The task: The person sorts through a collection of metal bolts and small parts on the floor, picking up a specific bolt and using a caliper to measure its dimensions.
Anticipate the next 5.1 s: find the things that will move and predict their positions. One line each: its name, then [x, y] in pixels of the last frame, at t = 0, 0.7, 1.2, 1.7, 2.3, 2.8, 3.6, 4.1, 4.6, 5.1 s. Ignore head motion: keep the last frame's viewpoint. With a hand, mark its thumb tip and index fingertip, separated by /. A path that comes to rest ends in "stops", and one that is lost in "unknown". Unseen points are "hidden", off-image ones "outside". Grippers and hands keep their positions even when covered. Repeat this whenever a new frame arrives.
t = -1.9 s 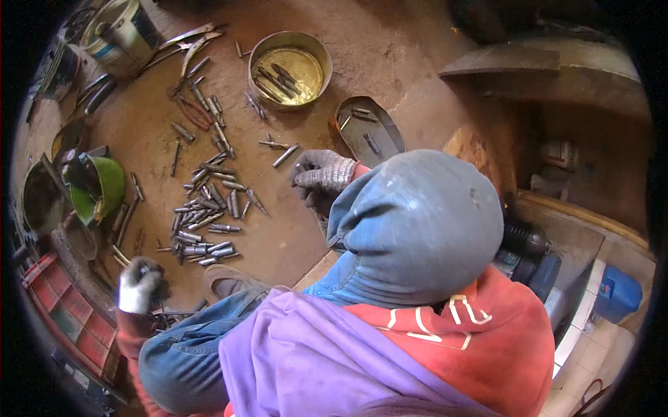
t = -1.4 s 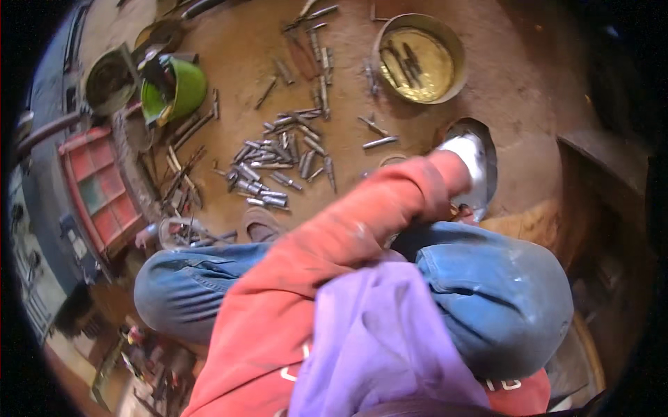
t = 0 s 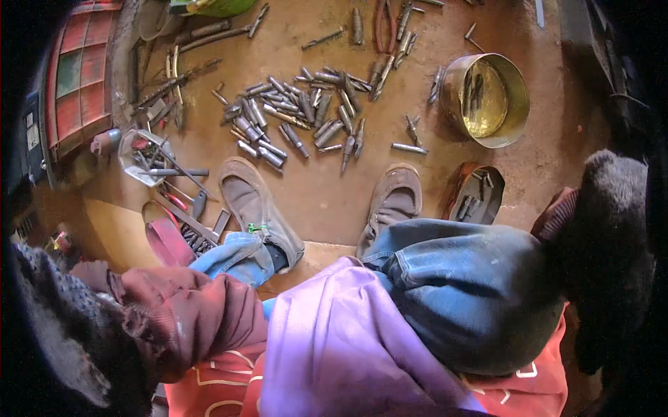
short steel bit: hidden hidden hidden hidden [358, 166] [353, 166] [348, 181] [365, 179] [356, 199] [381, 170]
left hand: outside [177, 85]/[174, 77] [280, 149]/[271, 156] [286, 161]/[275, 160] [266, 148]/[255, 150] [259, 151]/[253, 142] [284, 132]/[284, 119] [314, 106]/[305, 96] [324, 102]/[313, 94] [309, 144]/[325, 131]
right hand: [406, 180]/[402, 168] [452, 111]/[437, 99] [375, 159]/[364, 140] [345, 172]/[324, 156] [343, 173]/[341, 177] [337, 177]/[337, 174] [342, 194]/[330, 186] [360, 188]/[346, 180] [352, 208]/[340, 199] [365, 173]/[352, 169]

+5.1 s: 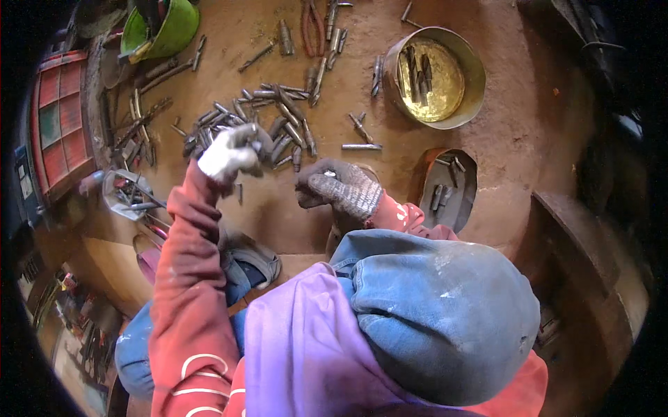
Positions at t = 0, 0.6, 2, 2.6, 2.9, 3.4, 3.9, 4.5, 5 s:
short steel bit: [330, 174] hidden [360, 164] hidden hidden hidden hidden hidden hidden
left hand: [254, 162]/[271, 147] [303, 186]/[303, 181] [114, 123]/[122, 110] [376, 191]/[380, 182] [447, 206]/[452, 194] [184, 127]/[182, 120] [229, 160]/[229, 147] [202, 125]/[195, 117] [249, 156]/[253, 147]
right hand: [311, 181]/[302, 178] [339, 173]/[322, 158] [341, 185]/[341, 169] [353, 202]/[360, 184] [346, 201]/[346, 183] [283, 158]/[267, 143] [268, 155]/[254, 141] [255, 129]/[247, 115] [290, 125]/[280, 121]

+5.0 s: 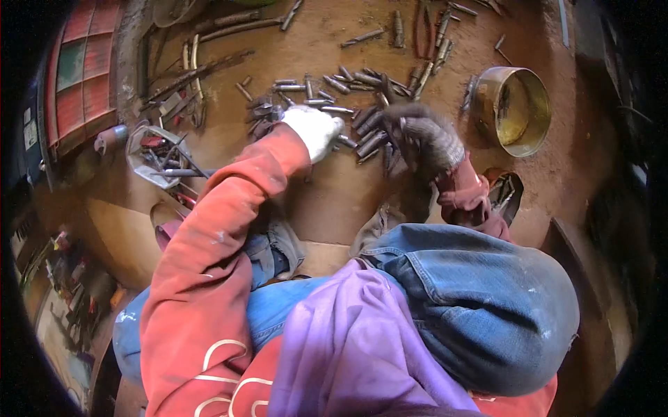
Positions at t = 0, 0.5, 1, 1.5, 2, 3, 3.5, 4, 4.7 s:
long steel bit: hidden hidden hidden [386, 87] [469, 105] hidden hidden hidden hidden
tapered steel bit: hidden [422, 124] [422, 124] [416, 116] [483, 138] hidden hidden hidden hidden
left hand: [328, 136]/[332, 128] [386, 158]/[380, 153] [315, 70]/[320, 66] [370, 93]/[367, 85] [448, 103]/[436, 98] [404, 103]/[402, 100] [442, 126]/[431, 120] [470, 154]/[463, 146] [519, 135]/[501, 118]
right hand: [410, 121]/[394, 114] [391, 137]/[391, 137] [453, 158]/[448, 153] [416, 130]/[423, 124] [479, 143]/[463, 146] [438, 155]/[446, 149] [476, 161]/[485, 153] [466, 155]/[452, 153] [487, 222]/[493, 214]

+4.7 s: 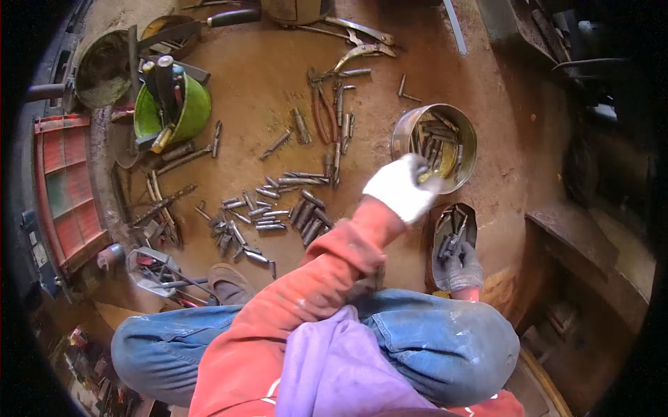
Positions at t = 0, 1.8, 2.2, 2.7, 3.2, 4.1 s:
left hand: [436, 179]/[419, 166] [412, 147]/[401, 142] [351, 122]/[343, 119] [421, 172]/[412, 161] [290, 148]/[285, 143] [314, 180]/[302, 165]
right hand: [454, 253]/[460, 242] [445, 164]/[453, 155] [370, 77]/[372, 70] [448, 134]/[453, 127] [335, 130]/[341, 128] [413, 78]/[418, 74]

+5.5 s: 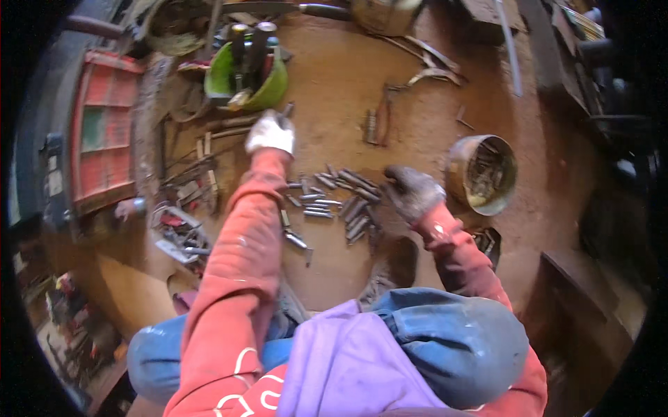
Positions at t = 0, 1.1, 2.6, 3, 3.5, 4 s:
left hand: [286, 118]/[277, 122] [436, 181]/[428, 182] [418, 198]/[430, 201] [363, 182]/[355, 160] [326, 196]/[332, 186] [305, 168]/[307, 155]
right hand: [387, 184]/[391, 174] [460, 269]/[460, 269] [475, 250]/[458, 241] [452, 250]/[464, 231] [369, 199]/[374, 195] [362, 217]/[359, 211]

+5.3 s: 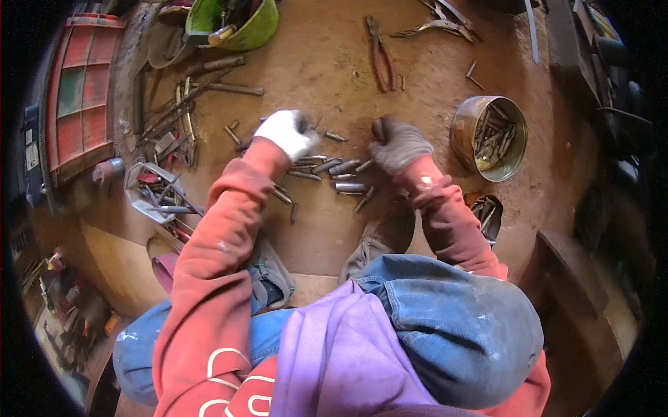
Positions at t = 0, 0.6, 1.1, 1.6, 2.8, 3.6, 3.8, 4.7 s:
bunch of steel bits: hidden [388, 164] [427, 180] hidden hidden hidden hidden hidden
small slim steel bit: hidden [349, 131] [371, 139] [394, 160] hidden hidden hidden hidden
stubby shiny steel bit: hidden hidden hidden hidden hidden [418, 176] [448, 209] hidden
left hand: [312, 134]/[304, 130] [345, 149]/[346, 149] [366, 155]/[365, 156] [379, 172]/[377, 174] [320, 145]/[324, 131] [349, 158]/[333, 150] [352, 158]/[333, 152] [386, 152]/[371, 155]
right hand: [378, 145]/[380, 133] [430, 155]/[384, 138] [460, 166]/[424, 153] [464, 168]/[471, 139] [371, 167]/[375, 157] [425, 177]/[414, 178] [445, 213]/[440, 214] [361, 210]/[368, 200]

